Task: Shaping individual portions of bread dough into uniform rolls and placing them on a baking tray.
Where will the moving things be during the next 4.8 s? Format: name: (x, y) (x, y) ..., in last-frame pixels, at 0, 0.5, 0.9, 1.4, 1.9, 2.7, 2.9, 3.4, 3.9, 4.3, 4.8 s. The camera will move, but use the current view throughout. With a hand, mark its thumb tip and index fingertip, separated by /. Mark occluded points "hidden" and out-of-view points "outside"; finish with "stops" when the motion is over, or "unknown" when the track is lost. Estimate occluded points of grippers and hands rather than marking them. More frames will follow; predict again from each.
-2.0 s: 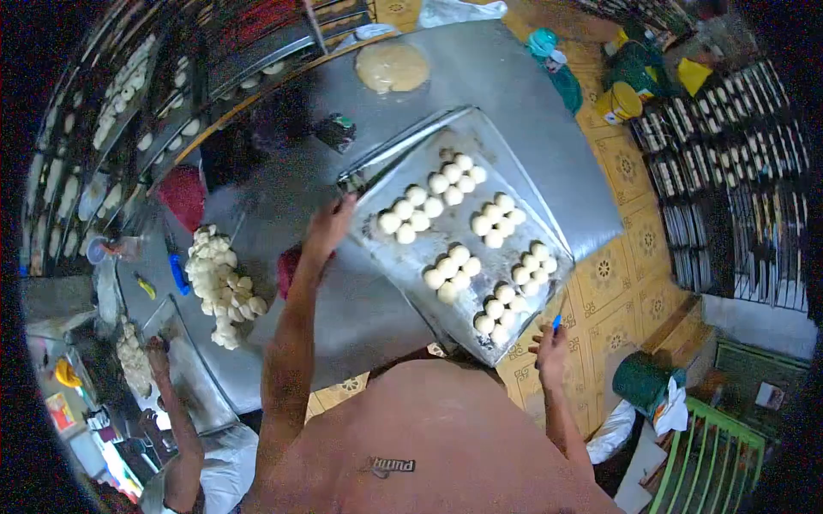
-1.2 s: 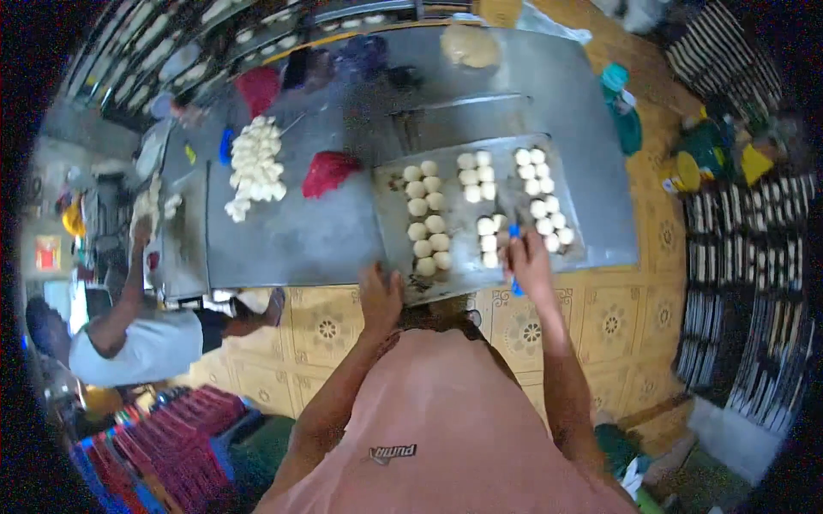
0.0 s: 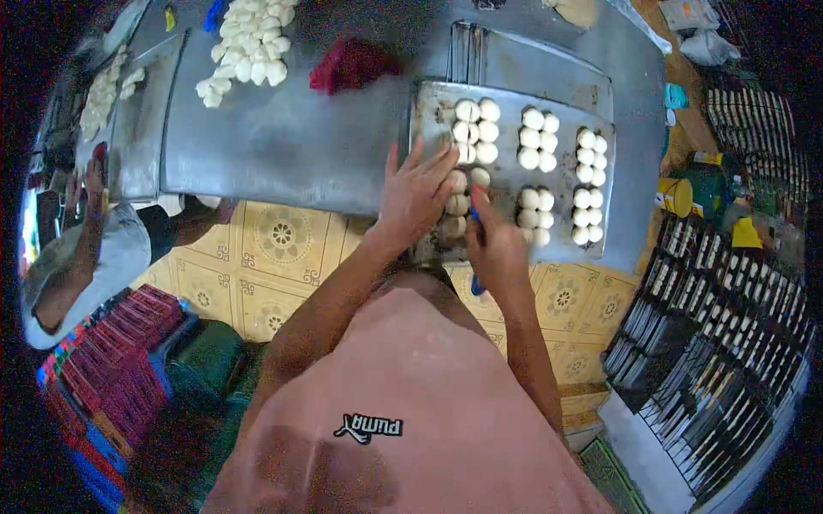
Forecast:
blue-handled knife: (475, 218) (474, 283) (499, 155) (502, 211) (484, 250) (536, 179) (540, 212) (531, 237) (562, 170) (551, 175) (543, 240)
left hand: (452, 179)/(456, 151) (448, 224)/(452, 200) (480, 139)/(483, 114) (478, 164)/(481, 140) (470, 224)/(472, 200) (520, 150)/(525, 127) (519, 161)/(523, 137) (520, 234)/(523, 212) (535, 164)/(540, 137) (542, 155)/(544, 133) (533, 219)/(535, 197)
right hand: (474, 226)/(478, 190) (479, 280)/(476, 245) (500, 152)/(508, 122) (499, 216)/(498, 182) (485, 255)/(486, 223) (534, 178)/(537, 150) (540, 213)/(541, 183) (534, 249)/(536, 224) (562, 177)/(568, 152) (553, 178)/(555, 150) (544, 241)/(545, 215)

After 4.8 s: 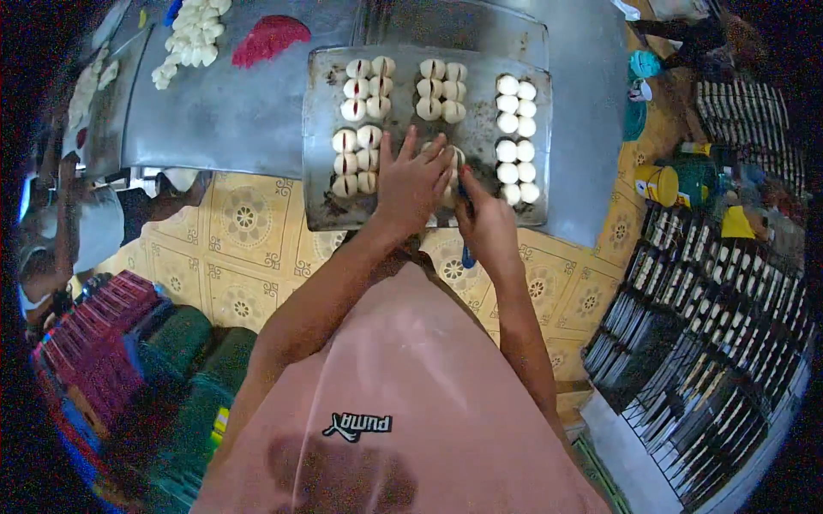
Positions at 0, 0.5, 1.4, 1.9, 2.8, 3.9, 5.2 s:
metal baking tray with dough rolls: (431, 134) (431, 134) (431, 134) (431, 134) (431, 134) (430, 135) (460, 131)
blue-handled knife: (463, 200) (500, 184) (521, 186) (519, 247) (537, 172) (545, 205) (427, 75)
left hand: (447, 175)/(449, 150) (457, 166)/(463, 138) (502, 153)/(503, 128) (500, 199)/(503, 172) (519, 133)/(522, 112) (310, 142)/(285, 134) (411, 83)/(418, 41)
right hand: (463, 201)/(465, 173) (499, 201)/(509, 168) (521, 201)/(524, 168) (522, 244)/(522, 211) (539, 180)/(538, 150) (544, 210)/(541, 223) (425, 88)/(436, 55)

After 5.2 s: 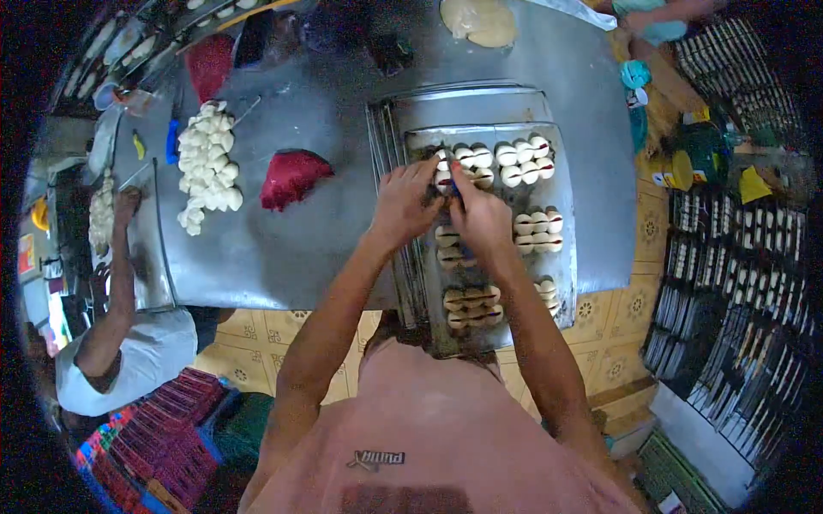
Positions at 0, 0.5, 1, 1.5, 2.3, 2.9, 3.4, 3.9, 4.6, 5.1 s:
blue-handled knife: (454, 189) (475, 195) (493, 212) (541, 232) (571, 211) (458, 279) (474, 267) (494, 284) (541, 259) (557, 256)
left hand: (441, 199)/(436, 156) (459, 189)/(455, 155) (474, 183)/(470, 146) (504, 182)/(500, 148) (532, 175)/(529, 141) (440, 266)/(437, 229) (457, 265)/(454, 229) (477, 256)/(478, 224) (525, 250)/(527, 219) (548, 248)/(552, 217)
right hand: (455, 201)/(457, 166) (477, 193)/(473, 162) (500, 219)/(492, 184) (536, 217)/(529, 186) (571, 226)/(571, 203) (455, 283)/(457, 244) (478, 275)/(473, 236) (498, 291)/(494, 254) (543, 260)/(543, 223) (561, 262)/(564, 226)

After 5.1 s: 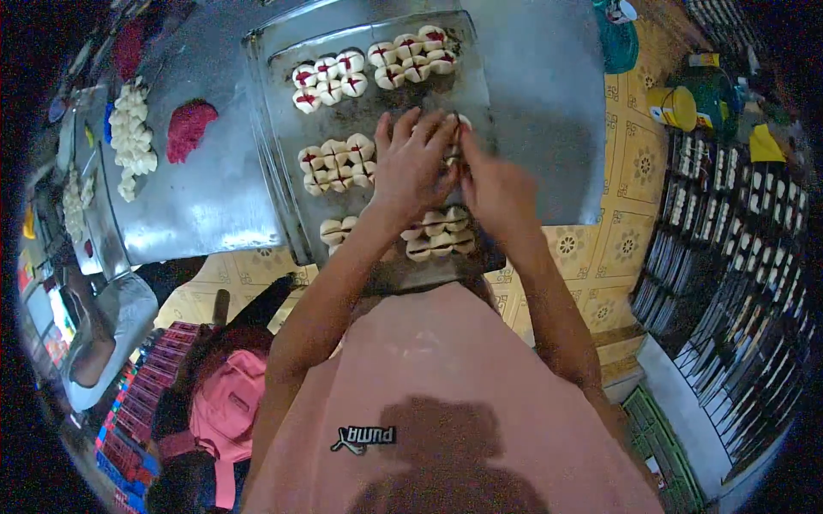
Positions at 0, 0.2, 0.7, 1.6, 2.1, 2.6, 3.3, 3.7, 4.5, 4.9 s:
metal baking tray with dough rolls: (383, 152) (383, 152) (383, 152) (383, 152) (383, 152) (383, 152) (383, 152) (383, 152) (427, 154) (523, 93)
blue-handled knife: (464, 173) (492, 242) (393, 277) (407, 264) (456, 302) (506, 308) (539, 275) (601, 233) (606, 236) (608, 265)
left hand: (453, 164)/(452, 123) (456, 164)/(455, 122) (344, 257)/(338, 222) (401, 258)/(394, 222) (432, 251)/(428, 217) (476, 254)/(475, 220) (528, 250)/(528, 217) (523, 302)/(516, 294) (440, 350)/(441, 329) (523, 233)/(523, 232)
right hand: (474, 181)/(472, 133) (495, 231)/(498, 192) (395, 286)/(391, 243) (421, 277)/(412, 236) (463, 307)/(459, 267) (513, 312)/(510, 275) (544, 279)/(545, 243) (597, 243)/(608, 214) (603, 247)/(612, 223) (597, 276)/(604, 257)

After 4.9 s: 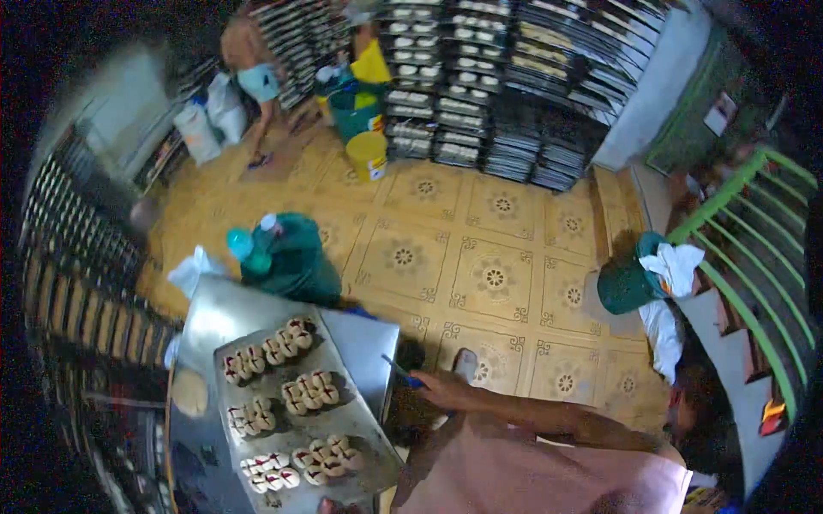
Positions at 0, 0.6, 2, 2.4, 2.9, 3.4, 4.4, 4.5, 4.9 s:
metal baking tray with dough rolls: (296, 411) (321, 344) (303, 322) hidden hidden hidden hidden hidden hidden
blue-handled knife: (410, 379) (409, 402) (375, 420) (344, 472) outside outside hidden hidden hidden
left hand: (313, 509)/(321, 502) (268, 441)/(280, 429) (325, 355)/(319, 335) (294, 483)/(301, 480) outside outside unknown
right hand: (413, 399)/(405, 381) (404, 416)/(408, 400) (377, 423)/(381, 412) (346, 473)/(347, 466) outside outside unknown

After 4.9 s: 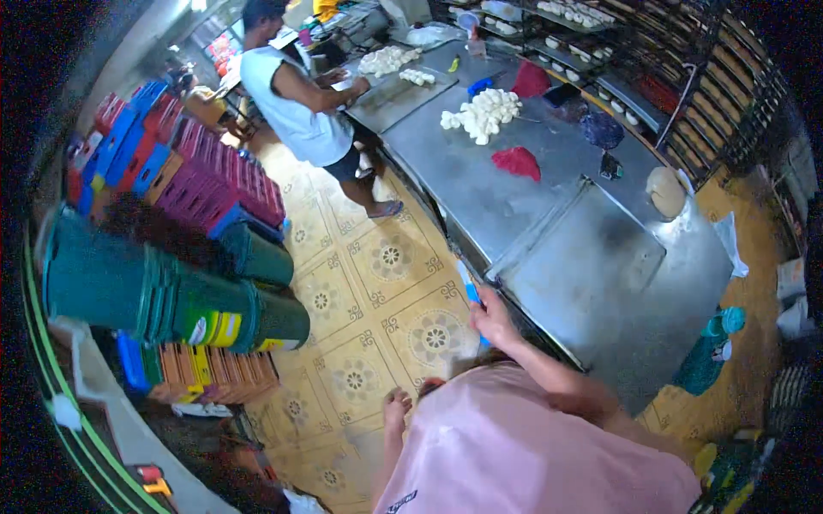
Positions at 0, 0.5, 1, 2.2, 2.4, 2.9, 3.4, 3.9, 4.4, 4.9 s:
blue-handled knife: (472, 293) (560, 199) (583, 209) stops
small white dough piece: hidden hidden (455, 135) (494, 226) (508, 216) (503, 209) (516, 222) (513, 240) (509, 258) (508, 250)
pinch of red filling: hidden hidden hidden (554, 213) (535, 224) (501, 209) hidden hidden hidden hidden
left hand: (399, 391)/(401, 388) (419, 243)/(421, 243) (456, 138)/(460, 137) (494, 224)/(495, 225) (510, 215)/(512, 221) (504, 207)/(507, 214) (511, 216)/(517, 222) (513, 238)/(516, 244) (506, 254)/(511, 253) (506, 248)/(517, 231)
right hand: (473, 304)/(471, 297) (553, 205)/(558, 199) (516, 255)/(520, 254) (553, 215)/(559, 211) (530, 226)/(531, 229) (493, 229)/(500, 213) (519, 235)/(523, 227) (517, 246)/(520, 234) (508, 264)/(512, 266) (519, 252)/(529, 250)

